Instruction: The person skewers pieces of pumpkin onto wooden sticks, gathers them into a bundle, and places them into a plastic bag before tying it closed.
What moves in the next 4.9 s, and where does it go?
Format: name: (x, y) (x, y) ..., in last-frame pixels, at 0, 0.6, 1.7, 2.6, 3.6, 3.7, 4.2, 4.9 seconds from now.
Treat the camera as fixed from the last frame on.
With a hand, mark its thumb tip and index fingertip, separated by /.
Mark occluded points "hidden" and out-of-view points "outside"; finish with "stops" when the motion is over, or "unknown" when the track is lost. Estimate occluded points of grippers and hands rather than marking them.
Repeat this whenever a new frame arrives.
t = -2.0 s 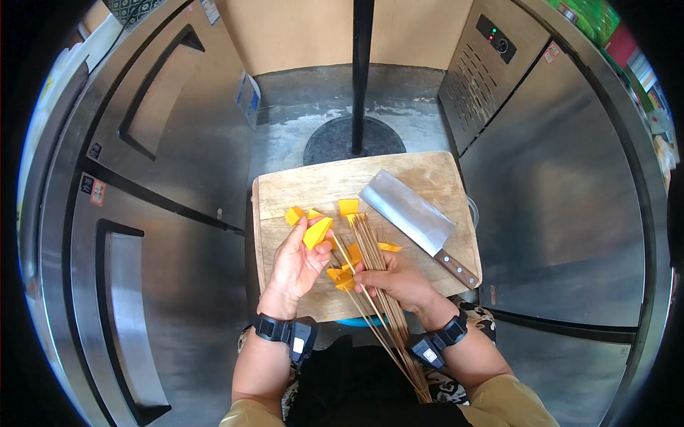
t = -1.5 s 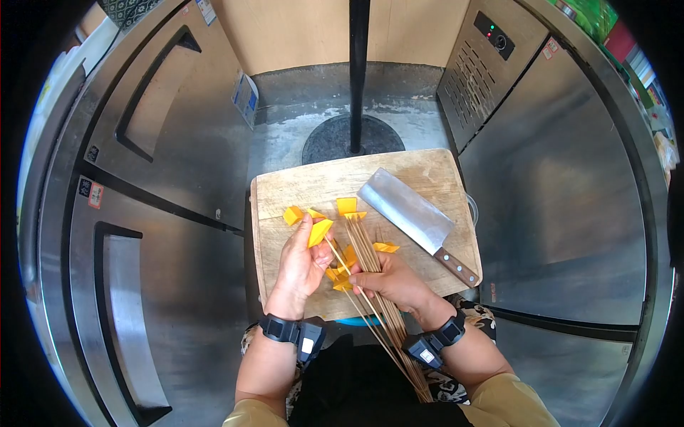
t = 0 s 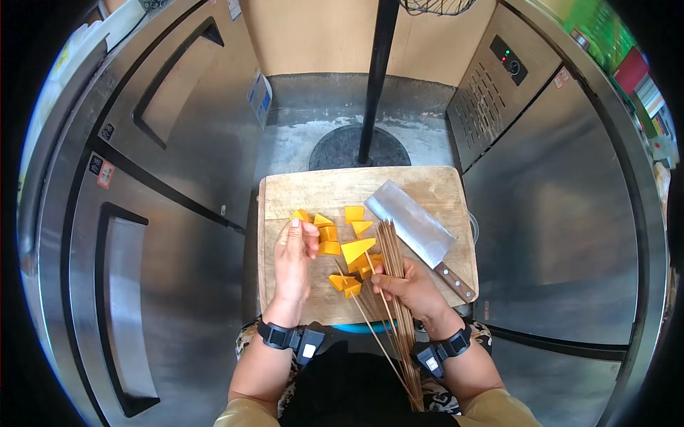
bundle of wooden skewers: (400, 304) (399, 304) (411, 304) (414, 304) (382, 304) (381, 304) (383, 304) (376, 299)
long pumpkin wedge: (357, 250) (357, 248) (361, 250) (362, 253) (332, 256) (333, 257) hidden hidden
blocky pumpkin chunk: (354, 213) (354, 213) (354, 213) (344, 225) (324, 230) (329, 233) (332, 234) (320, 247)
left hand: (296, 222)/(313, 231) (290, 215)/(297, 223) (342, 226)/(345, 213) (343, 236)/(342, 213) (312, 224)/(323, 217) (315, 225)/(326, 220) (331, 237)/(337, 229) (326, 239)/(339, 231)
right hand: (375, 278)/(378, 272) (373, 278)/(376, 272) (396, 278)/(393, 271) (392, 281)/(390, 271) (351, 283)/(354, 279) (349, 283)/(352, 279) (353, 284)/(357, 279) (354, 299)/(345, 276)

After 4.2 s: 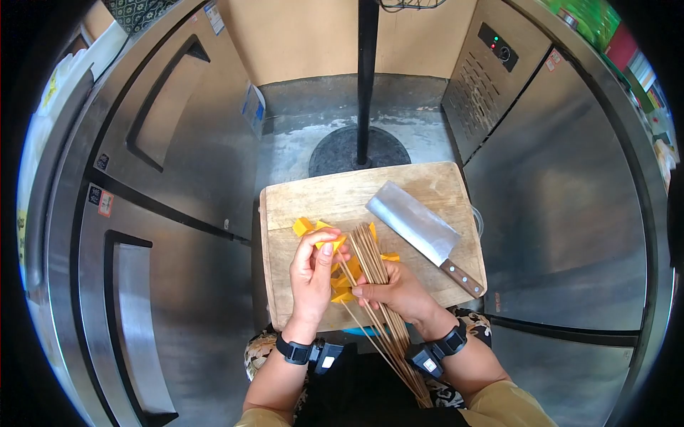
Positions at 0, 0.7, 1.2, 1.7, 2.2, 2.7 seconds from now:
bundle of wooden skewers: (387, 307) (380, 303) (371, 295) (401, 326) (433, 304) (423, 304)
long pumpkin wedge: hidden hidden hidden hidden (371, 253) (358, 258)
blocky pumpkin chunk: (331, 241) (333, 259) (325, 261) (369, 264) (390, 262) (376, 267)
triangular pumpkin chunk: (372, 231) (372, 231) (372, 231) (372, 231) (357, 229) (341, 227)
left hand: (329, 245)/(335, 237) (325, 248)/(338, 238) (330, 259)/(336, 243) (335, 249)/(337, 242) (359, 255)/(370, 233) (346, 232)/(342, 218)
right hand: (355, 290)/(359, 285) (357, 305)/(347, 283) (353, 296)/(352, 289) (382, 277)/(375, 273) (416, 271)/(419, 264) (407, 276)/(405, 266)

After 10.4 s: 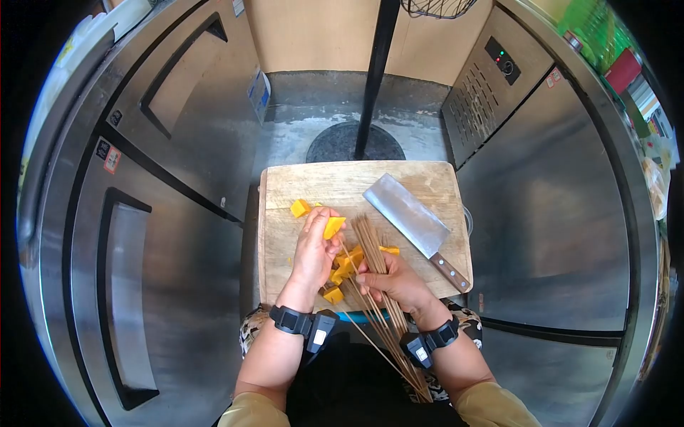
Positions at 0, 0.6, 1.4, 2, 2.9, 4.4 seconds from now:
bundle of wooden skewers: (389, 300) (388, 296) (377, 299) (376, 296) (411, 290) (383, 292)
triangular pumpkin chunk: (333, 226) (329, 227) (323, 232) (327, 241) (367, 235) hidden
left hand: (321, 209)/(334, 215) (314, 210)/(333, 209) (316, 219)/(320, 220) (334, 230)/(336, 234) (315, 240)/(317, 223) (315, 212)/(315, 207)
right hand: (359, 278)/(362, 271) (360, 274)/(362, 267) (349, 282)/(353, 272) (351, 282)/(354, 272) (393, 258)/(393, 248) (357, 270)/(358, 264)

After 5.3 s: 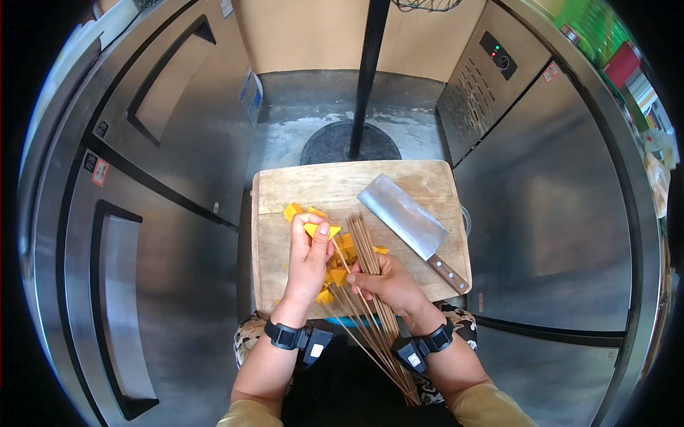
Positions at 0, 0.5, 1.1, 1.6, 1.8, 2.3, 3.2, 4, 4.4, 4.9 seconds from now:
bundle of wooden skewers: (378, 299) (374, 300) (373, 301) (366, 294) (376, 288) (377, 291) (370, 281) (401, 286) (394, 290) (401, 287)
pointed pumpkin chunk: (321, 230) (303, 223) (316, 233) (296, 238) (306, 240) (305, 248) (306, 241) (368, 241) hidden hidden
left hand: (324, 223)/(322, 224) (287, 213)/(300, 218) (300, 218)/(313, 223) (304, 232)/(305, 229) (305, 231)/(309, 234) (314, 243)/(304, 232) (316, 237)/(319, 238) (308, 237)/(320, 219) (315, 237)/(322, 212) (320, 242)/(326, 228)
right hand: (348, 277)/(352, 275) (344, 281)/(347, 278) (343, 281)/(345, 279) (342, 280)/(344, 277) (347, 283)/(354, 282) (354, 287)/(361, 286) (347, 273)/(349, 271) (381, 253)/(381, 245) (372, 268)/(361, 257) (378, 267)/(380, 263)

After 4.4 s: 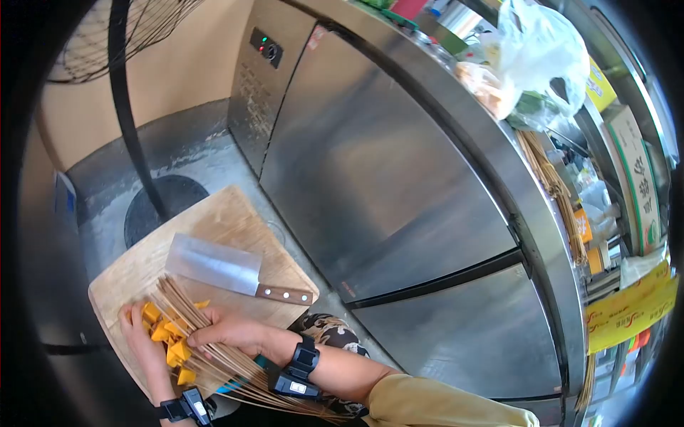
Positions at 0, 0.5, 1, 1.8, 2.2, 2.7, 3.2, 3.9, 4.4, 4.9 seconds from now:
bundle of wooden skewers: (224, 350) (226, 346) (220, 352) (211, 356) (213, 360) (211, 362) (210, 364) (205, 367) (205, 364) (231, 347)
thick pumpkin wedge: hidden hidden hidden (129, 314) (119, 319) (119, 318) (127, 323) (125, 330) (147, 340) (169, 306)
left hand: (150, 329)/(141, 305) (155, 333)/(150, 319) (147, 332)/(144, 315) (139, 323)/(125, 308) (114, 319)/(119, 304) (120, 321)/(117, 301) (118, 316)/(126, 308) (119, 321)/(126, 317) (148, 328)/(151, 325) (141, 345)/(136, 334)
right hand: (191, 343)/(179, 336) (193, 340)/(195, 334) (191, 347)/(191, 346) (182, 349)/(184, 350) (181, 351)/(184, 349) (178, 354)/(181, 352) (177, 358)/(180, 355) (175, 363)/(176, 358) (175, 356)/(175, 351) (196, 323)/(197, 317)

